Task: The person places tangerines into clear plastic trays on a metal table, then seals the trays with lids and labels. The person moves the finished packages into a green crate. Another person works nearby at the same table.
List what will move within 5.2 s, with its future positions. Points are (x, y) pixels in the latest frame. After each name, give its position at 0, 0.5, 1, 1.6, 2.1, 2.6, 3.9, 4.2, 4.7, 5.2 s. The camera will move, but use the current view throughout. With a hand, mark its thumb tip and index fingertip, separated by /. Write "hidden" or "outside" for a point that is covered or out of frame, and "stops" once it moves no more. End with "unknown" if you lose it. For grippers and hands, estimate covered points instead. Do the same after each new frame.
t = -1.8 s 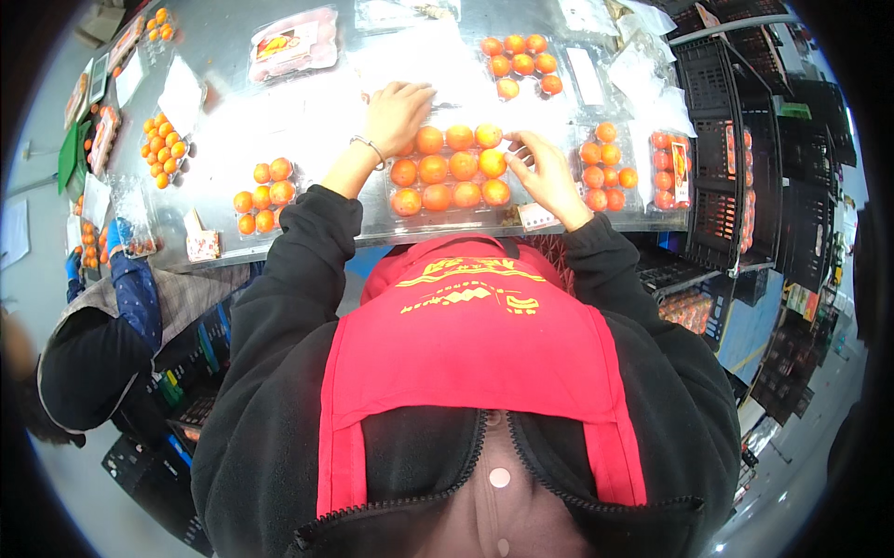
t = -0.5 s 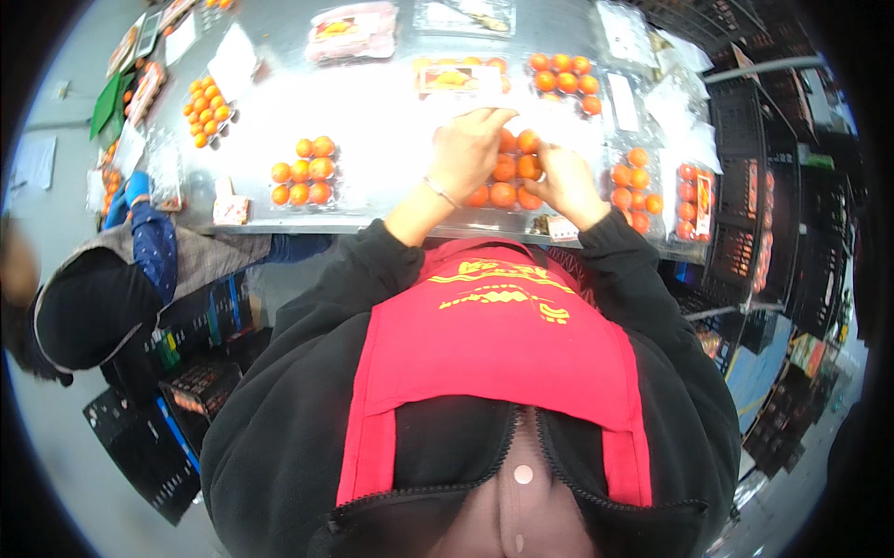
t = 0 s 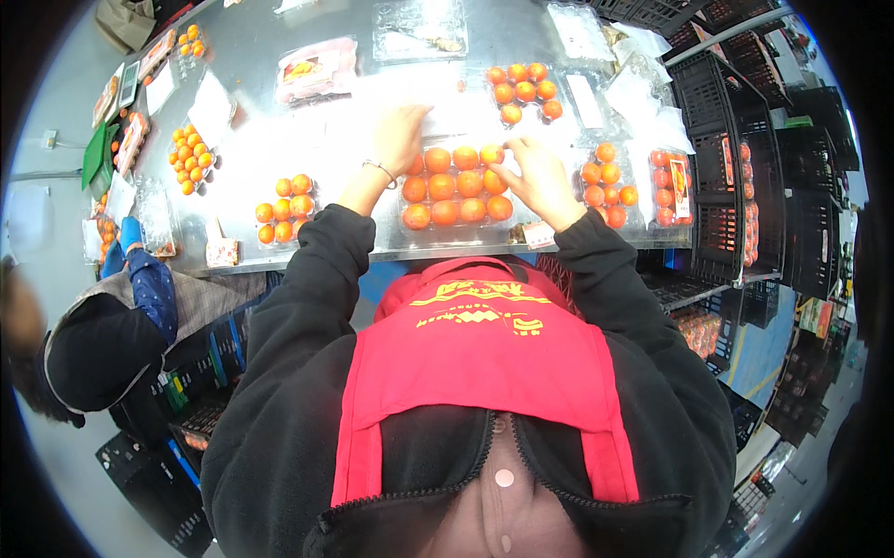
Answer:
knife with pale handle: (423, 38) (423, 38) (423, 38) (423, 38) (418, 22) (423, 87) (429, 97) stops
tangerine: (444, 212) (444, 212) (444, 212) (444, 212) (444, 212) (444, 212) (463, 200) (470, 209) (466, 217) (456, 222)
left hand: (415, 127)/(430, 104) (415, 113)/(434, 97) (417, 114)/(439, 95) (410, 132)/(423, 109) (410, 132)/(424, 104) (378, 119)/(381, 103) (420, 207)/(445, 201) (456, 215)/(468, 196) (459, 221)/(453, 209) (447, 220)/(441, 211)
right hand: (494, 171)/(502, 146) (447, 139)/(466, 115) (477, 123)/(480, 105) outside (439, 33)/(448, 27) (463, 102)/(463, 85) (466, 216)/(472, 190) (475, 220)/(478, 189) (469, 235)/(472, 195) (459, 238)/(457, 198)

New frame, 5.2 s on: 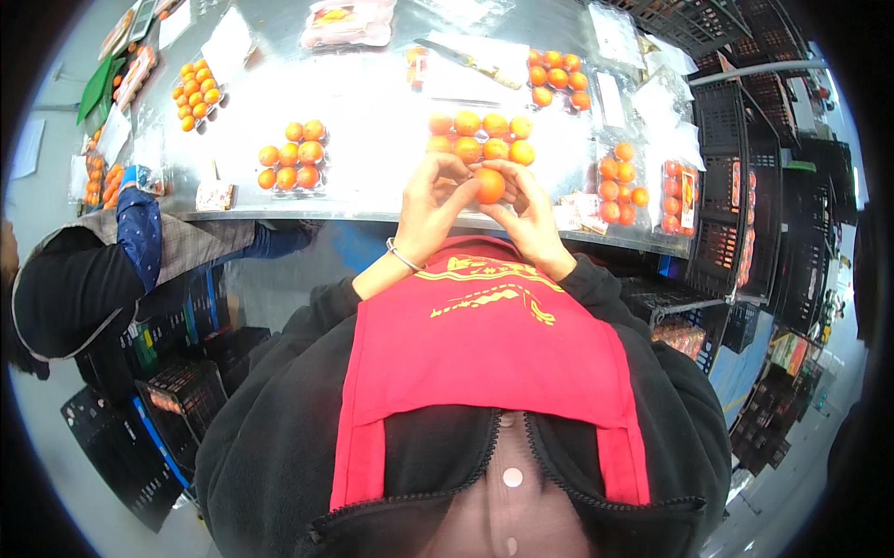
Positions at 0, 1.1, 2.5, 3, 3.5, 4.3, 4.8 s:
tangerine: (487, 186) (334, 152) stops
tangerine: (495, 178) (495, 178) (490, 181) (490, 182) (492, 182) (380, 168) (331, 177)
left hand: (472, 184)/(467, 175) (339, 161)/(334, 140) (474, 182)/(474, 168) (471, 180)/(467, 174) (470, 186)/(468, 176) (387, 182)/(371, 161) (335, 185)/(322, 169)
right hand: (482, 205)/(486, 164) (534, 168)/(544, 151) (492, 193)/(490, 168) (486, 202)/(493, 165) (504, 176)/(488, 165) (496, 204)/(500, 168) (533, 192)/(541, 173)

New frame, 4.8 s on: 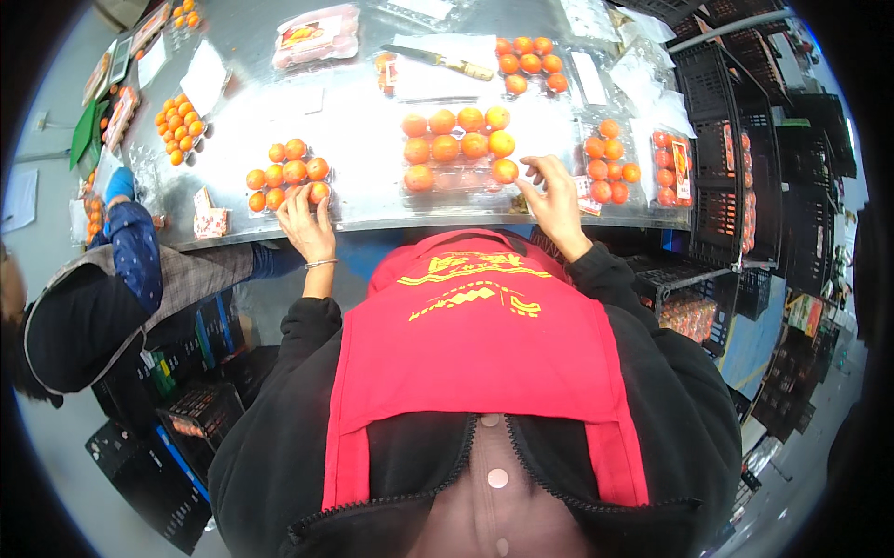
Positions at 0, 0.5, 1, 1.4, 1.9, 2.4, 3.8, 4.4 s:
tangerine: (504, 170) (513, 164) (488, 177) (485, 178) (481, 179) (485, 183) (261, 160) (254, 159)
left hand: (324, 199)/(309, 186) (414, 165)/(419, 156) (469, 171)/(486, 179) (466, 172)/(471, 177) (470, 181)/(469, 162) (463, 185)/(463, 174) (264, 159)/(255, 150) (386, 165)/(390, 150)
right hand: (518, 182)/(524, 162) (513, 175)/(514, 163) (485, 190)/(488, 163) (496, 172)/(485, 159) (480, 198)/(484, 162) (480, 204)/(478, 166) (487, 172)/(492, 158) (426, 162)/(430, 159)

